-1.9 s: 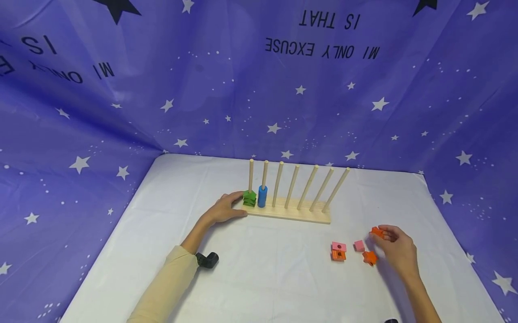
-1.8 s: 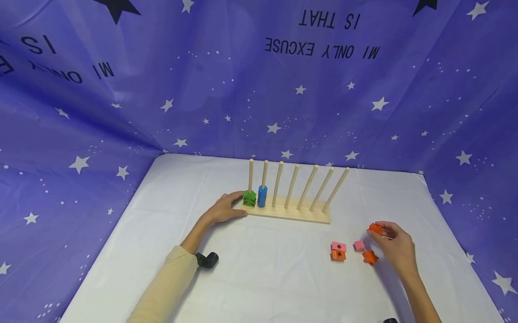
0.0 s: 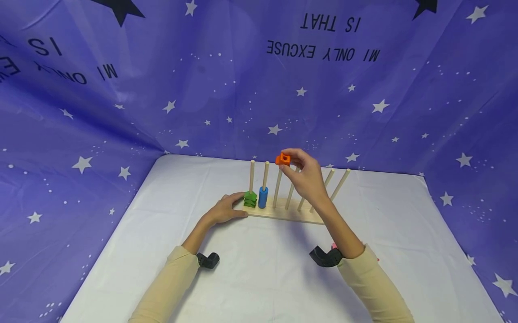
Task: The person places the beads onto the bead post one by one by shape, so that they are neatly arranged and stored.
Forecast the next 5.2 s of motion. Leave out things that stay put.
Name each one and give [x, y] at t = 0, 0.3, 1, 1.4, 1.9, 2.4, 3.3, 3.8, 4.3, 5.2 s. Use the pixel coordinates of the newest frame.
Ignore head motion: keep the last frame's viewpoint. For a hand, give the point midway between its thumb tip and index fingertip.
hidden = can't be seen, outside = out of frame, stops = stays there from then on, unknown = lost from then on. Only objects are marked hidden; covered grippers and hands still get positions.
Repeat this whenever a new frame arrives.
orange star bead: [283, 160] [282, 165] [275, 199] [274, 203] stops
orange star bead: [371, 258] [371, 258] [371, 258] [371, 258] [371, 258] [371, 258] [371, 258] [356, 234] [313, 204] [283, 159]
right hand: [280, 160] [280, 164] [274, 200] [275, 203] [307, 211] [368, 246] [367, 259] [351, 237] [310, 206] [280, 159]

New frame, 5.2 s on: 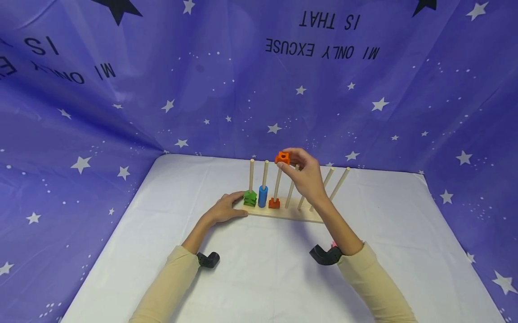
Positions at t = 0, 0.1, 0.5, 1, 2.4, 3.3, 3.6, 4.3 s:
orange star bead: [282, 158] [282, 160] [279, 176] [276, 198] stops
orange star bead: [340, 255] [340, 255] [340, 255] [340, 255] [339, 255] [326, 237] [311, 214] [289, 159]
right hand: [280, 158] [279, 160] [277, 177] [273, 199] [341, 255] [325, 241] [310, 218] [287, 161]

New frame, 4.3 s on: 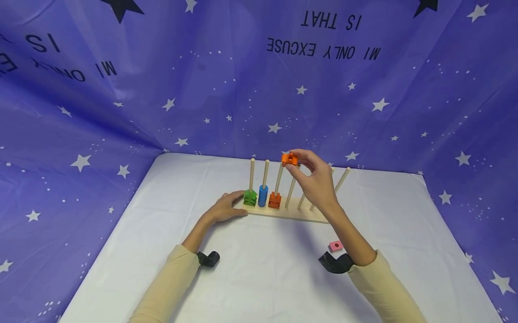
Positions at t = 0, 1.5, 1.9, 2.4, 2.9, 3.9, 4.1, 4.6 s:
orange star bead: [290, 159] [276, 191] stops
pink rectangular bead: [360, 245] [360, 245] [360, 245] [360, 245] [358, 233] [308, 163] [305, 161] [298, 167]
right hand: [288, 160] [283, 196] [328, 221] [359, 243] [356, 235] [308, 165] [303, 163] [298, 170]

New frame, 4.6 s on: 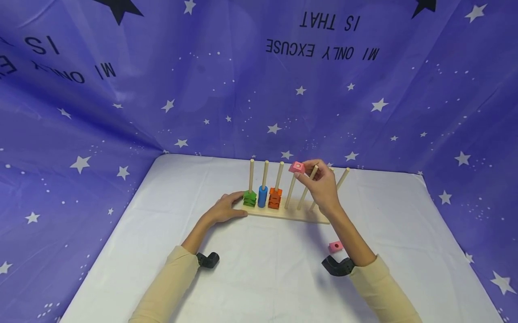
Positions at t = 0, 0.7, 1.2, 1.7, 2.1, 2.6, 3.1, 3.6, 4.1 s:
pink rectangular bead: [297, 168] [287, 202] stops
pink rectangular bead: [336, 247] [336, 247] [336, 247] [336, 247] [336, 245] [327, 231] [314, 181] [303, 160] [298, 165]
right hand: [298, 171] [287, 204] [292, 205] [330, 236] [335, 246] [323, 233] [312, 185] [301, 162] [297, 166]

